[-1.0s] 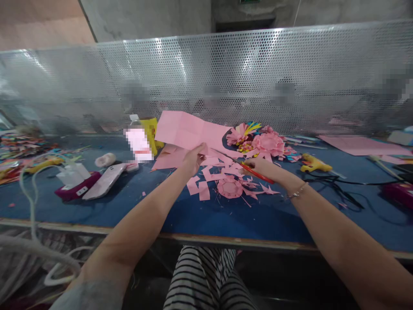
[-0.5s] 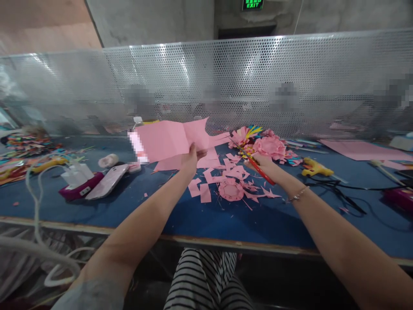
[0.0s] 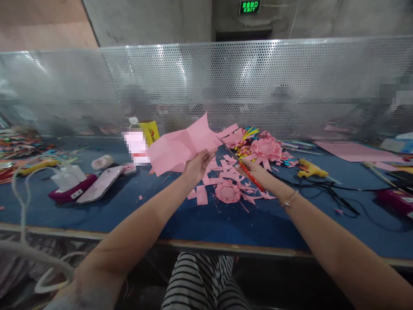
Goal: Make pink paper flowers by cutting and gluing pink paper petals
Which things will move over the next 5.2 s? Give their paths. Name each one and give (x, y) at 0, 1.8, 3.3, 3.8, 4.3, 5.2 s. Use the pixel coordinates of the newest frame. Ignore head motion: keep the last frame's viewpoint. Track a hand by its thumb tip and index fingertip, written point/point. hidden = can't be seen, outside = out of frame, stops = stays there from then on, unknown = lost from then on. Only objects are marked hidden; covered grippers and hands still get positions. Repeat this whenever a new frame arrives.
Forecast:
red-handled scissors: (244, 168) (241, 164) (243, 158) (257, 151) (250, 159) (239, 172)
large creased pink paper sheet: (185, 146) (194, 148) (202, 150) (188, 149) (189, 155) (187, 158)
left hand: (207, 151)/(207, 151) (212, 154)/(217, 157) (216, 159)/(224, 162) (202, 155)/(203, 156) (200, 160)/(201, 158) (216, 170)/(217, 169)
right hand: (234, 169)/(241, 171) (234, 162)/(237, 170) (236, 155)/(239, 168) (249, 153)/(250, 160) unknown

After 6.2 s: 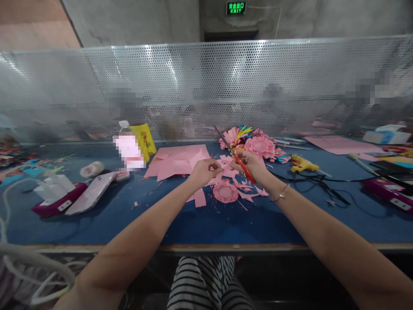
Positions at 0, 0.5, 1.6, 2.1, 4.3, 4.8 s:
red-handled scissors: (236, 158) (252, 152) (241, 160) (258, 158) (235, 168) (234, 169)
left hand: (221, 170)/(221, 171) (207, 163)/(211, 162) (215, 167)/(214, 171) (201, 158)/(200, 161) unknown
right hand: (228, 168)/(235, 159) (244, 156)/(251, 152) (230, 164)/(238, 157) (254, 157)/(260, 156) (232, 169)/(235, 165) (233, 170)/(235, 166)

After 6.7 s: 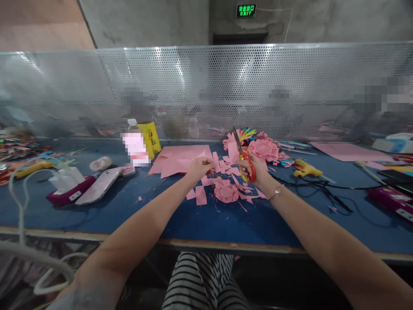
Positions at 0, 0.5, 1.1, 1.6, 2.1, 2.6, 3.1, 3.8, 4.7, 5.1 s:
red-handled scissors: (243, 157) (236, 161) (235, 161) (235, 161) (235, 161) (233, 164) (230, 168) stops
narrow pink paper strip: (216, 160) (217, 159) (216, 158) (216, 158) (216, 158) (215, 156) (204, 148) stops
small pink paper rectangle: (233, 152) (224, 157) (224, 157) (224, 157) (224, 157) hidden hidden hidden hidden hidden
left hand: (215, 164)/(214, 166) (216, 164)/(216, 165) (216, 163)/(216, 165) (216, 163)/(215, 165) (216, 163)/(215, 165) (215, 162)/(214, 163) (207, 150)/(205, 154) stops
right hand: (237, 160)/(244, 157) (229, 165)/(237, 159) stops

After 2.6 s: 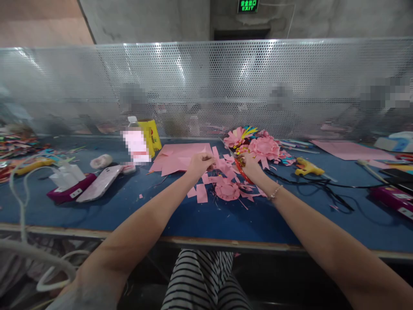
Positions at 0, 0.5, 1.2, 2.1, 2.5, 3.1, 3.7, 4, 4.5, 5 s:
red-handled scissors: (234, 162) (231, 166) (231, 167) (232, 167) (233, 168) (237, 176) (239, 159) (238, 158) (232, 167) (231, 169)
narrow pink paper strip: (216, 154) (205, 146) (208, 147) (207, 145) (205, 146) (210, 164) (218, 159) (218, 157) (201, 144) (208, 147)
small pink paper rectangle: hidden hidden hidden hidden hidden hidden (225, 161) (223, 159) (205, 142) (213, 146)
left hand: (216, 159)/(215, 161) (208, 148)/(206, 152) (211, 149)/(208, 152) (209, 149)/(208, 152) (208, 149)/(207, 152) (207, 171)/(203, 174) (223, 165)/(218, 168) (223, 162)/(216, 166) (206, 147)/(206, 153) (211, 151)/(211, 156)

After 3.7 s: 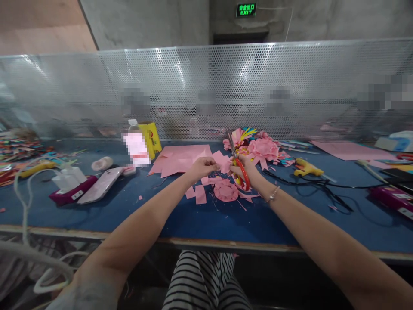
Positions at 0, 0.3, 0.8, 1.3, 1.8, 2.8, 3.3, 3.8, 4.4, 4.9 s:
red-handled scissors: (238, 160) (236, 160) (231, 168) (230, 170) (231, 170) (231, 169) (232, 169) (234, 170) (232, 170) (239, 167)
narrow pink paper strip: (217, 160) (217, 159) (200, 146) (207, 149) (206, 149) (210, 153) (214, 157) (217, 159) (216, 159) (210, 164)
small pink paper rectangle: (224, 162) (222, 160) (204, 144) (212, 148) (210, 147) (215, 149) (219, 153) (222, 157) (220, 155) hidden
left hand: (222, 166)/(217, 169) (222, 163)/(215, 167) (205, 149)/(205, 154) (210, 153)/(210, 157) (209, 151)/(208, 157) (214, 153)/(212, 161) (219, 159)/(215, 165) (220, 160)/(215, 166) (221, 161)/(216, 167) (213, 161)/(210, 166)
right hand: (229, 168)/(232, 160) (226, 167)/(231, 161) (225, 172)/(228, 164) (223, 173)/(227, 168) (224, 172)/(226, 168) (222, 172)/(226, 170) (222, 171)/(227, 170) (223, 170)/(227, 169) (222, 171)/(226, 168) (228, 165)/(231, 161)

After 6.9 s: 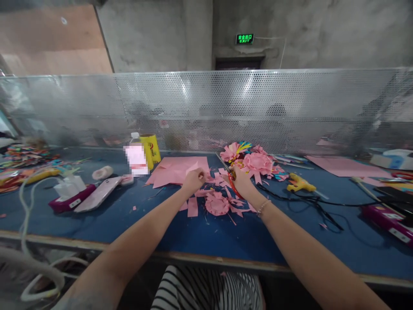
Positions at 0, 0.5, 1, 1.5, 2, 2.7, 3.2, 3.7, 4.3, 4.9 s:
red-handled scissors: (230, 177) (225, 182) (225, 183) (227, 181) (234, 173) (223, 184) stops
narrow pink paper strip: (208, 177) (211, 177) (213, 176) (215, 177) (209, 172) (200, 164) (201, 164) (200, 164) (199, 160) (202, 160)
left hand: (205, 176)/(205, 177) (207, 173)/(203, 174) (217, 179)/(211, 180) (216, 177)/(210, 180) (211, 173)/(207, 175) (207, 166)/(208, 173) (207, 166)/(210, 174) (208, 165)/(210, 174) (201, 161)/(199, 164) (201, 162)/(199, 163)
right hand: (224, 176)/(228, 173) (219, 183)/(220, 176) (217, 182)/(219, 176) (219, 181)/(221, 175) (224, 174)/(228, 170) (216, 186)/(216, 183) (217, 185)/(215, 184) (217, 185)/(216, 185) (217, 185)/(217, 186) (218, 186)/(219, 186)

